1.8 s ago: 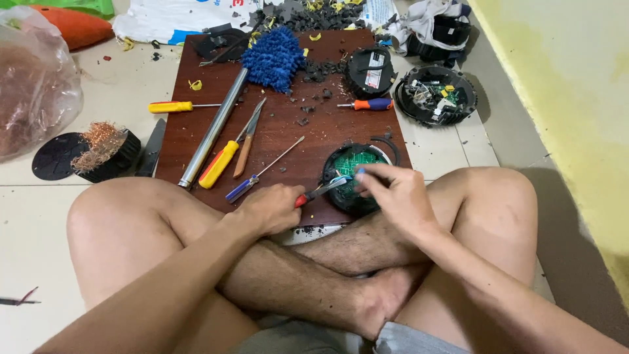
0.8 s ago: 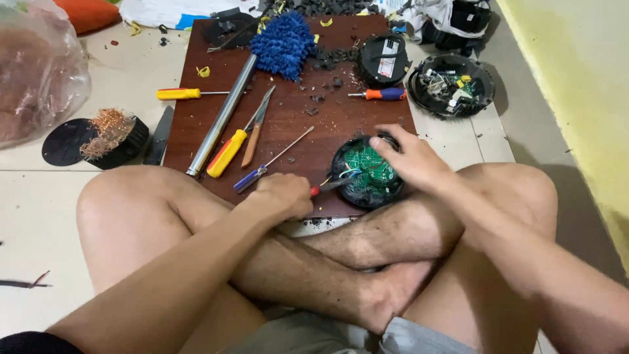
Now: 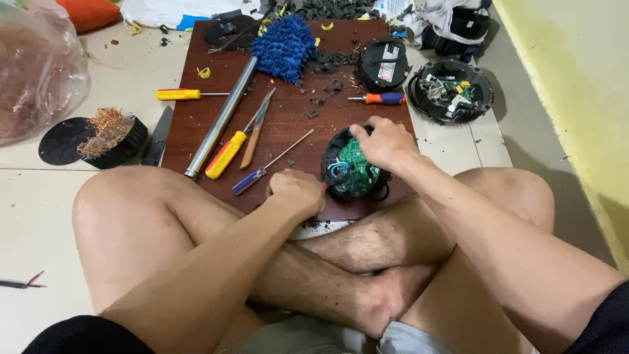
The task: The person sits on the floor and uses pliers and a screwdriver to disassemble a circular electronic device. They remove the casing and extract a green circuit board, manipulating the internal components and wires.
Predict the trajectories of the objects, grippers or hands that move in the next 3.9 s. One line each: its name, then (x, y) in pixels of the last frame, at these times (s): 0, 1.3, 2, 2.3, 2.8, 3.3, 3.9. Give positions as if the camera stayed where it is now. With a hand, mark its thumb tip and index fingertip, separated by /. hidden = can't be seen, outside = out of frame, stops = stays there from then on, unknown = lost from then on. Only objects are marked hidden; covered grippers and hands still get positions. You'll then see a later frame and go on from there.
red and black pliers: (319, 187) (328, 190) (329, 215) (342, 214) (314, 182) (298, 182) (311, 188)
left hand: (310, 200)/(301, 193) (329, 203)/(317, 204) (353, 198)/(353, 203) (365, 197)/(365, 207) (311, 199)/(305, 188) (301, 180)/(295, 183) (313, 195)/(304, 197)

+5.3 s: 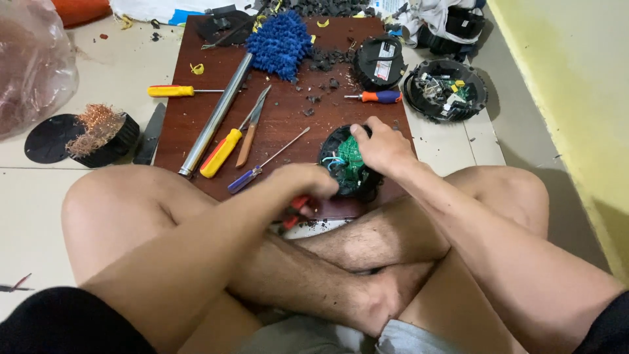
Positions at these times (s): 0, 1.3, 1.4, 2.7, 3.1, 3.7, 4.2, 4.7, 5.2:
red and black pliers: (305, 200) (311, 181) (296, 198) (319, 183) (320, 184) (319, 175) (296, 199) (326, 197) (362, 205)
left hand: (332, 200)/(319, 218) (307, 196)/(297, 194) (309, 202)/(300, 213) (318, 195)/(308, 194) (317, 194)/(309, 193) (312, 187)/(307, 189) (315, 201)/(314, 208) (353, 181)/(348, 192) (373, 182)/(373, 192)
right hand: (356, 126)/(364, 126) (353, 121)/(361, 124) (353, 120)/(360, 124) (355, 123)/(362, 126) (357, 120)/(364, 124) (356, 121)/(361, 124) (357, 122)/(363, 125) (365, 117)/(368, 121) (356, 122)/(360, 125)

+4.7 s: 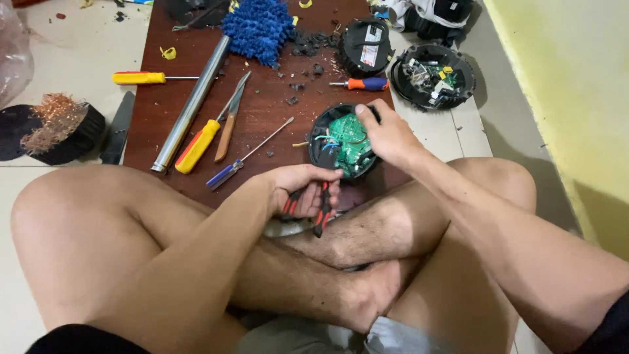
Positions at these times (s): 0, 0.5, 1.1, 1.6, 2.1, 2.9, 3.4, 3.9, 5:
round black device with green circuit board: (344, 143) (338, 147) (335, 151) (334, 147) (337, 151) (337, 151) (337, 151) (336, 150) (318, 155)
red and black pliers: (316, 192) (353, 199) (356, 203) (298, 225) (316, 246) (316, 247) (314, 240) (310, 171) (353, 220)
left hand: (345, 175)/(339, 187) (365, 175)/(365, 185) (360, 175)/(365, 186) (326, 202)/(326, 216) (339, 246)/(344, 254) (342, 238)/(354, 250) (335, 230)/(350, 236) (305, 183)/(298, 170) (356, 190)/(360, 200)
right hand: (357, 107)/(360, 110) (348, 112)/(352, 114) (345, 116)/(349, 117) (344, 118)/(355, 114) (345, 183)/(340, 186) (353, 188)/(349, 182) (416, 137)/(412, 131) (359, 152)/(379, 139) (317, 106)/(325, 115)

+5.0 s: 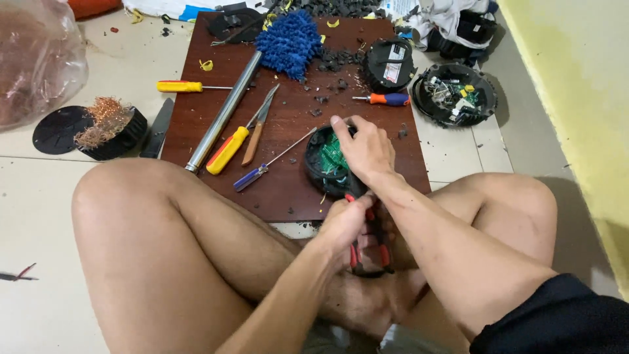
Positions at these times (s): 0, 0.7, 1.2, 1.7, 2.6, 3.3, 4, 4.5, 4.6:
round black device with green circuit board: (335, 162) (302, 168) (360, 144) (373, 163) (335, 184) (315, 182) (354, 180) (340, 168) (337, 168)
red and black pliers: (366, 226) (347, 236) (275, 218) (363, 197) (374, 258) (344, 262) (344, 245) (347, 232) (333, 234)
left hand: (370, 198)/(373, 208) (353, 211)/(355, 226) (313, 200)/(308, 221) (362, 218)/(347, 218) (395, 234)/(394, 253) (364, 241)/(364, 256) (369, 226)/(369, 240) (360, 202)/(368, 216) (352, 205)/(357, 219)
right hand: (337, 117)/(343, 126) (322, 122)/(317, 143) (389, 107)/(389, 108) (401, 128)/(410, 132) (341, 142)/(348, 155) (339, 140)/(338, 159) (346, 137)/(353, 141) (347, 125)/(347, 132) (346, 125)/(347, 130)

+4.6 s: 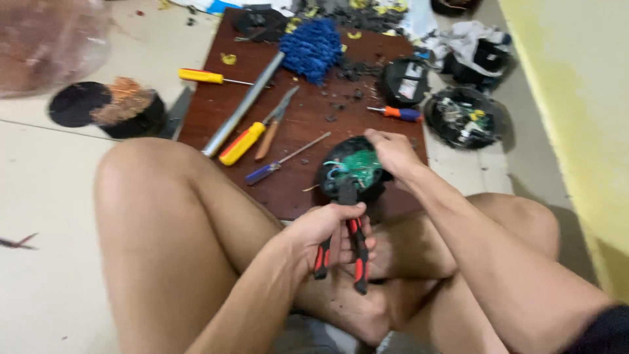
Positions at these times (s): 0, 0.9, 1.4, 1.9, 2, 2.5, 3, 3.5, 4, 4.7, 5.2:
round black device with green circuit board: (353, 170) (386, 163) (388, 162) (393, 179) (393, 177) (393, 178) (390, 168) (413, 156) (406, 150) (424, 141) (416, 149)
red and black pliers: (345, 233) (348, 191) (344, 188) (321, 167) (320, 166) (329, 179) (310, 186) (312, 175) stops
blue-handled screwdriver: (283, 161) (283, 161) (283, 161) (283, 161) (283, 161) (283, 161) (283, 161) (275, 149) (276, 148) (281, 141) (275, 149)
large yellow and red screwdriver: (252, 133) (252, 133) (252, 133) (252, 133) (252, 133) (252, 133) (252, 133) (252, 133) (252, 133) (252, 133) (261, 124)
left hand: (366, 207)/(370, 221) (352, 199)/(338, 200) (340, 199)/(330, 196) (308, 176)/(306, 175) (319, 169)/(318, 168) (353, 183)/(346, 186) (328, 183)/(322, 192) (311, 190)/(301, 174) (319, 189)/(304, 174) (306, 171)/(293, 160) (265, 133)/(251, 127)
right hand: (366, 130)/(365, 135) (378, 187)/(391, 141) (406, 166)/(406, 129) (405, 137)/(409, 140) (402, 133)/(404, 139) (399, 134)/(400, 138) (412, 127)/(418, 141) (453, 128)/(438, 142) (449, 139)/(424, 137) (452, 147)/(445, 151) (442, 155)/(435, 155)

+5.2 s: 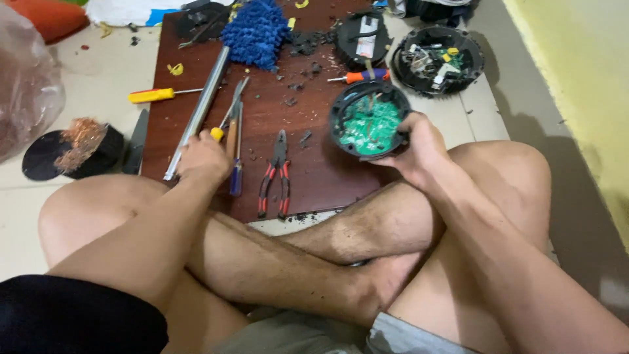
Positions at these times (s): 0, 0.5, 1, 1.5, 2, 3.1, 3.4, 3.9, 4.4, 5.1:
round black device with green circuit board: (371, 120) (352, 142) (343, 160) (333, 153) (331, 146) (333, 141) (334, 132) (336, 127) (336, 140) (333, 144)
blue-handled screwdriver: (238, 155) (239, 153) (266, 189) (301, 218) (308, 206) (312, 219) (316, 219) (315, 214) (289, 153) (292, 189)
large yellow and red screwdriver: (216, 135) (213, 144) (194, 154) stops
left hand: (220, 143)/(207, 140) (247, 176)/(227, 174) (255, 206)/(265, 194) (292, 235)/(308, 231) (306, 217)/(313, 210) (313, 228)/(310, 240) (315, 227)/(324, 244) (316, 219)/(329, 233) (294, 151)/(304, 189) (296, 201)/(309, 199)
right hand: (396, 121)/(396, 119) (381, 143)/(382, 116) (335, 126)/(354, 105) (318, 116)/(326, 109) (328, 105)/(335, 105) (326, 102)/(337, 104) (325, 91)/(341, 94) (325, 85)/(344, 92) (324, 97)/(339, 102) (329, 103)/(340, 108)

